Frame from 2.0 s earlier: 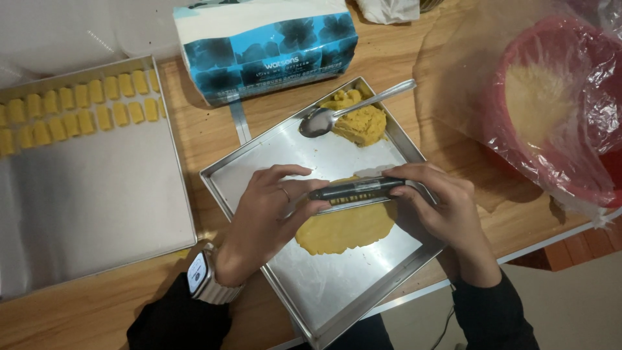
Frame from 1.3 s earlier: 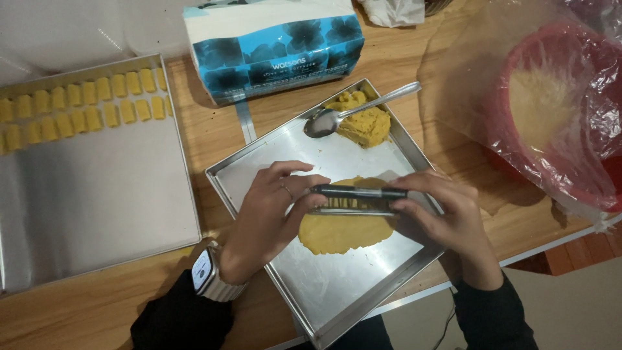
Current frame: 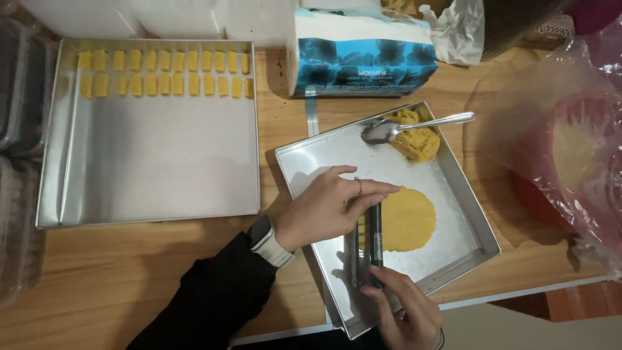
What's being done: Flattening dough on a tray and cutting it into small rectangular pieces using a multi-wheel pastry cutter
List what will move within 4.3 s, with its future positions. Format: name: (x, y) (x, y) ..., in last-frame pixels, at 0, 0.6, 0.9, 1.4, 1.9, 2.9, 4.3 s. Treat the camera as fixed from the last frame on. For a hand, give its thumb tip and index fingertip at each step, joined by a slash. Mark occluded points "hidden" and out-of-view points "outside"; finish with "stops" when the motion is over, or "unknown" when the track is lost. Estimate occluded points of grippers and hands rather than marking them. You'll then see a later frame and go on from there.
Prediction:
left hand: (381, 198)/(399, 191) (380, 198)/(397, 187) (381, 196)/(400, 186) (381, 195)/(399, 186) (383, 199)/(394, 193) (384, 199)/(394, 191) (382, 200)/(389, 200)

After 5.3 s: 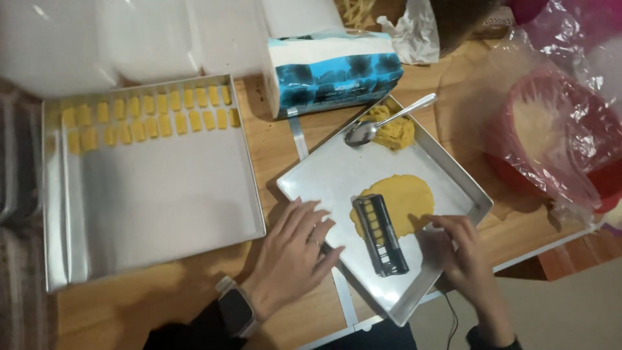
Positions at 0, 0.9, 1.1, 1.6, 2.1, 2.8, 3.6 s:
left hand: (345, 249)/(335, 224) (352, 266)/(355, 268) (350, 268)/(355, 268) (349, 265)/(355, 268) (346, 264)/(355, 271) (350, 268)/(358, 272) (356, 274)/(359, 267)
right hand: (443, 248)/(429, 220) (375, 205)/(372, 173) (371, 209)/(366, 176) (371, 211)/(358, 179) (372, 210)/(364, 174) (372, 213)/(377, 176) (385, 247)/(387, 205)

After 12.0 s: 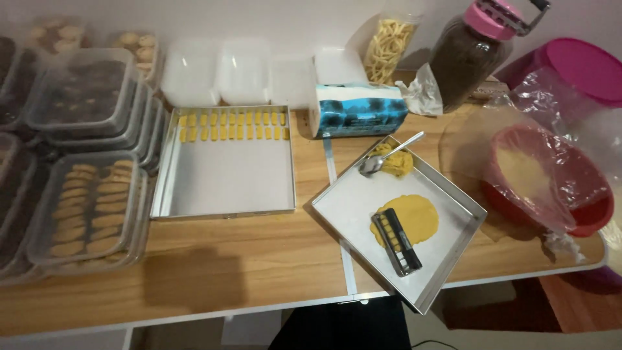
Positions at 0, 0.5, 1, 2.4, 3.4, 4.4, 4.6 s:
black and metal pastry cutter: (397, 241) (397, 241) (397, 241) (388, 241) (389, 238) (390, 231) (389, 227)

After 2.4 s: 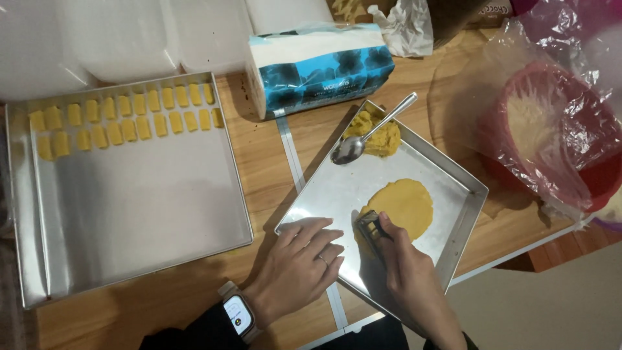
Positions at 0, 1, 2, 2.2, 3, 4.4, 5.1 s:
right hand: (383, 247)/(381, 218) (387, 237)/(384, 217) (391, 232)/(378, 209) (386, 217)/(378, 178) (360, 210)/(355, 199) (383, 251)/(386, 219) (388, 240)/(381, 217)

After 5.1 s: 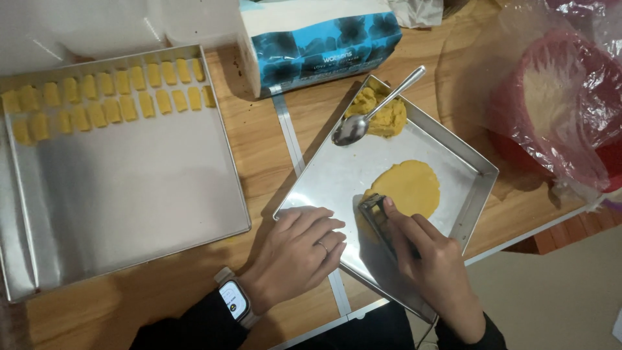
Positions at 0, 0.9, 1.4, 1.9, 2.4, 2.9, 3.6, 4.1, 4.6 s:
black and metal pastry cutter: (387, 229) (388, 232) (388, 231) (398, 237) stops
square metal tray with flattened dough and spoon: (392, 194) (392, 194) (392, 193) (399, 204) stops
left hand: (346, 238)/(341, 240) (345, 239)/(338, 240) (358, 270)/(338, 259) (367, 282)/(343, 283) (375, 291)/(346, 293) (372, 290)/(351, 286) (375, 293)/(348, 288) stops
right hand: (394, 226)/(386, 202) (398, 232)/(392, 217) (397, 226)/(391, 212) (406, 243)/(408, 240) (397, 237)/(408, 247) stops

